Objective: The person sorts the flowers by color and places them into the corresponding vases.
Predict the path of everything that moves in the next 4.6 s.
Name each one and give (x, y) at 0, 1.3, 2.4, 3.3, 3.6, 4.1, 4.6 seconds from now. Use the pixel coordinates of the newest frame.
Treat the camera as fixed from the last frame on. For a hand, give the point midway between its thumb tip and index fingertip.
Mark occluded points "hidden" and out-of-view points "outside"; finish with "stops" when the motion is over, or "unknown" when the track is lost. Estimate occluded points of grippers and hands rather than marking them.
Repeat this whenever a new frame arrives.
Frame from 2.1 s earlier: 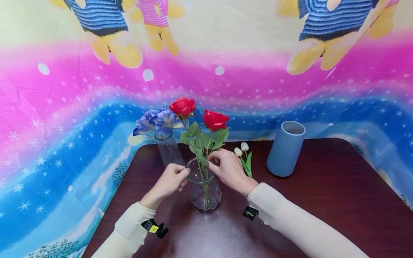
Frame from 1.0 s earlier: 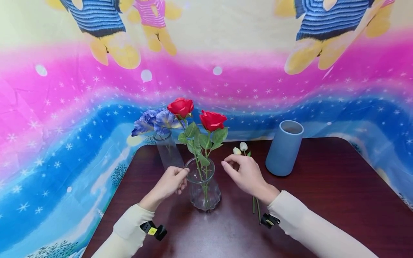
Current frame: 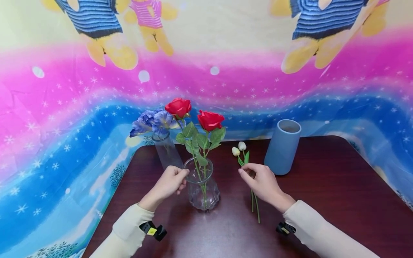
faceted clear glass vase with red roses: (203, 186) (206, 165) (202, 152) stops
left hand: (188, 178) (187, 160) (190, 147) (191, 146) (191, 146) (191, 143) (190, 149)
right hand: (241, 173) (250, 173) (249, 175) (251, 174) (252, 173) stops

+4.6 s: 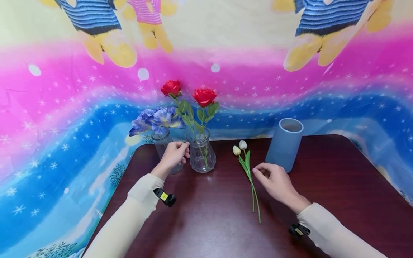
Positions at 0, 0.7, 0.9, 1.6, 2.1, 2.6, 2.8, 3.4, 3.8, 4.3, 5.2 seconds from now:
left hand: (190, 148) (194, 157) (196, 161) (213, 170) (226, 176) (236, 182) (239, 184) (247, 189) (251, 189) (251, 189) (247, 183)
right hand: (255, 172) (257, 177) (258, 178) (268, 177) (279, 169) (294, 145) (301, 136) (306, 126) (304, 127) (307, 130) (312, 133)

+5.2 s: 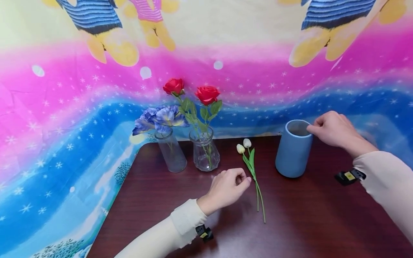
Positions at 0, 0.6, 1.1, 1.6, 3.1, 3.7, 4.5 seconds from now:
blue ceramic vase: (294, 150) (298, 166) stops
right hand: (319, 131) (325, 146) (327, 151) stops

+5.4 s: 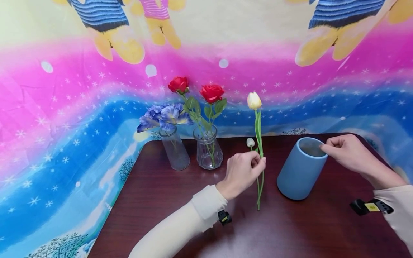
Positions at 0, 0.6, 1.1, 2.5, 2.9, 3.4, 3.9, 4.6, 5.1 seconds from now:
pale yellow tulip: (262, 153) (274, 104) (294, 80) (310, 136) (316, 142) stops
left hand: (266, 163) (283, 119) (304, 99) (311, 147) (310, 148) (304, 141) (280, 134) (254, 157) (257, 172)

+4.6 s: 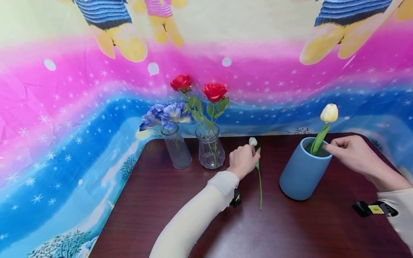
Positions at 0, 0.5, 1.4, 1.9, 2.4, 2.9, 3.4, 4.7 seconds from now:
white tulip: (259, 171) (259, 171) (258, 171) (258, 172) (258, 172) (264, 168) (265, 162) (274, 112)
left hand: (257, 157) (259, 171) (260, 174) (261, 175) (259, 173) (264, 171) (268, 168) (279, 125)

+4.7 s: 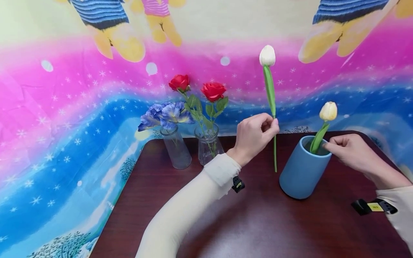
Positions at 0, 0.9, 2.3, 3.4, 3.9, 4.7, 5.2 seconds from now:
white tulip: (273, 111) (308, 85) (314, 115) (309, 129) (308, 138) stops
left hand: (278, 124) (313, 102) (316, 127) (310, 141) (309, 144) (299, 148) (282, 157)

